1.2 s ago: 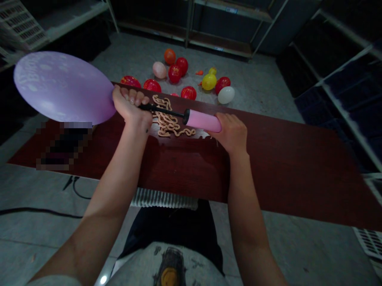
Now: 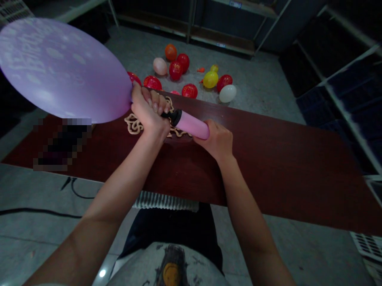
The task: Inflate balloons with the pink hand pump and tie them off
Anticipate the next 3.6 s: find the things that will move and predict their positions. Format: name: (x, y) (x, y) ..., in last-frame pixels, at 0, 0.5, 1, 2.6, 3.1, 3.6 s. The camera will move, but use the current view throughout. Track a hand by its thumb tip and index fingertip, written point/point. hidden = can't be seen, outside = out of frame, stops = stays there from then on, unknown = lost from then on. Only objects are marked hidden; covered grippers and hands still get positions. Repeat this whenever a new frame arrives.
purple printed balloon: (64, 71) (48, 74) (60, 87) (65, 82) (58, 92) (51, 88)
pink hand pump: (185, 122) (181, 120) (197, 119) (181, 119) (199, 118) (199, 117)
left hand: (132, 79)/(146, 101) (120, 80)/(130, 100) (110, 83)/(115, 97) (124, 82)/(133, 100) (108, 83)/(112, 98) (101, 82)/(112, 95)
right hand: (195, 134)/(203, 127) (192, 132)/(201, 119) (212, 128)/(220, 117) (195, 130)/(204, 119) (219, 125)/(225, 117) (216, 128)/(226, 118)

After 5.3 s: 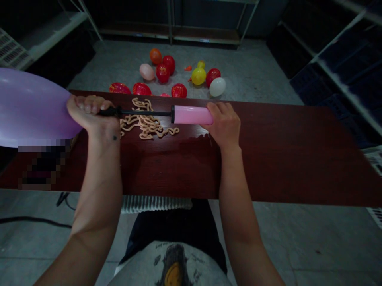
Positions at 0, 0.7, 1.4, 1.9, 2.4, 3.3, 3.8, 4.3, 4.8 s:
purple printed balloon: (30, 107) (17, 93) (32, 103) (19, 111) (12, 109) (18, 109) (15, 111) (22, 112) (39, 103)
pink hand pump: (178, 114) (161, 121) (165, 120) (181, 117) (175, 121) (166, 121) (179, 118) (174, 121) (164, 125)
left hand: (77, 90)/(96, 97) (96, 94)/(108, 111) (101, 95)/(111, 110) (87, 94)/(91, 110) (89, 95)/(94, 110) (90, 93)/(105, 112) (87, 97)/(90, 109) (94, 96)/(100, 109) (110, 98)/(119, 115)
right hand: (200, 119)/(206, 108) (177, 130)/(184, 121) (179, 128)/(188, 116) (203, 121)/(208, 111) (194, 128)/(200, 119) (184, 127)/(191, 118) (200, 123)/(206, 113) (194, 129)/(199, 120) (177, 135)/(185, 127)

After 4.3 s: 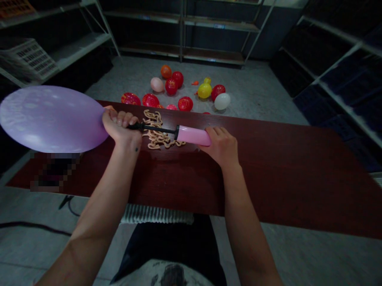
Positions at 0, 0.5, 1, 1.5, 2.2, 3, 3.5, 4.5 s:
purple printed balloon: (53, 119) (68, 113) (50, 116) (39, 116) (65, 93) (46, 112) (45, 118) (64, 114)
pink hand pump: (181, 133) (172, 136) (177, 133) (184, 132) (173, 135) (178, 133) (186, 131) (171, 135)
left hand: (112, 108)/(117, 119) (127, 110)/(134, 126) (114, 109)/(120, 122) (101, 106)/(106, 119) (130, 106)/(137, 123) (108, 103)/(120, 119) (100, 102)/(111, 118) (126, 109)/(130, 125)
right hand: (200, 142)/(205, 134) (184, 146)/(191, 139) (191, 140)/(199, 132) (202, 138)/(209, 130) (184, 146)/(192, 139) (191, 140)/(201, 131) (203, 137)/(211, 128) (182, 144)/(191, 136)

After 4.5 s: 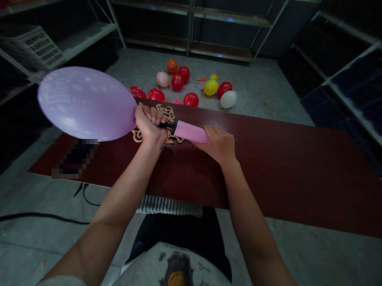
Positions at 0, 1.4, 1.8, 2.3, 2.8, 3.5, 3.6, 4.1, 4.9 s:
purple printed balloon: (87, 104) (76, 93) (82, 103) (63, 108) (67, 101) (73, 92) (80, 99) (59, 106) (77, 94)
pink hand pump: (184, 130) (184, 133) (185, 131) (198, 129) (197, 129) (180, 130) (181, 130) (194, 127) (188, 132)
left hand: (142, 102)/(147, 118) (143, 101)/(150, 121) (139, 102)/(144, 119) (125, 99)/(129, 116) unknown
right hand: (194, 140)/(202, 132) (194, 143)/(203, 137) (196, 138)/(204, 129) (213, 134)/(221, 126) (212, 136)/(220, 128) (190, 140)/(200, 135) (191, 139)/(201, 133) (213, 132)/(220, 123) (200, 141)/(206, 132)

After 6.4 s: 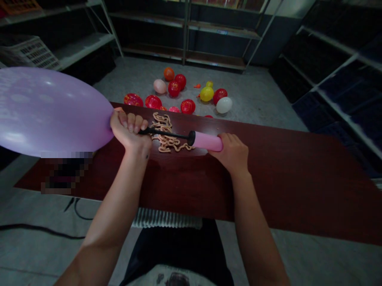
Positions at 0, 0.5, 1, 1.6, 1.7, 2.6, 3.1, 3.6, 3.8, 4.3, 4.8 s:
purple printed balloon: (50, 111) (65, 110) (53, 115) (35, 114) (43, 117) (69, 113) (52, 116) (36, 115) (46, 106) (54, 104) (66, 115)
pink hand pump: (196, 139) (183, 141) (186, 137) (198, 136) (198, 138) (179, 138) (191, 137) (195, 137) (190, 139) (182, 140) (188, 137)
left hand: (120, 106)/(124, 125) (137, 110)/(145, 130) (129, 110)/(134, 127) (108, 108)/(115, 125) (111, 108)/(118, 125) (137, 111)/(142, 129) (125, 111)/(127, 125) (105, 107)/(111, 124) (112, 107)/(119, 126) (136, 109)/(143, 129) (129, 111)/(131, 125)
right hand: (210, 146)/(218, 141) (193, 150)/(201, 144) (198, 143)/(207, 135) (213, 142)/(221, 135) (212, 143)/(221, 138) (192, 145)/(199, 139) (208, 142)/(214, 134) (211, 143)/(219, 137) (204, 147)/(213, 141) (194, 148)/(201, 141) (202, 143)/(210, 134)

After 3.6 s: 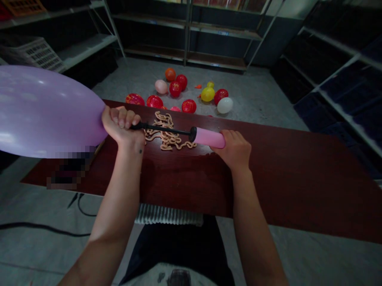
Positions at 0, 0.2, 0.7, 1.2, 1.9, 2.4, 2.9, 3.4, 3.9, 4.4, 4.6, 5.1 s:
purple printed balloon: (44, 111) (53, 103) (61, 101) (71, 113) (59, 115) (76, 107) (78, 113) (51, 115) (57, 112) (84, 101) (73, 89) outside
pink hand pump: (196, 135) (191, 137) (183, 138) (188, 135) (196, 135) (179, 139) (182, 136) (200, 135) (190, 137) (180, 137) stops
left hand: (108, 105)/(114, 122) (115, 105)/(121, 123) (138, 107)/(145, 126) (131, 109)/(133, 123) (113, 109)/(117, 124) (139, 109)/(144, 127) (138, 113)/(139, 125) (119, 105)/(123, 123) (123, 103)/(129, 125) (144, 108)/(146, 124) (145, 103)/(146, 120) (84, 72)/(109, 98)
right hand: (212, 141)/(219, 136) (205, 145)/(213, 139) (194, 146)/(202, 139) (202, 141)/(210, 132) (211, 142)/(221, 135) (192, 148)/(200, 142) (195, 142)/(203, 136) (216, 140)/(224, 132) (206, 144)/(213, 138) (191, 146)/(199, 143) (188, 146)/(198, 143) (188, 149)/(198, 144)

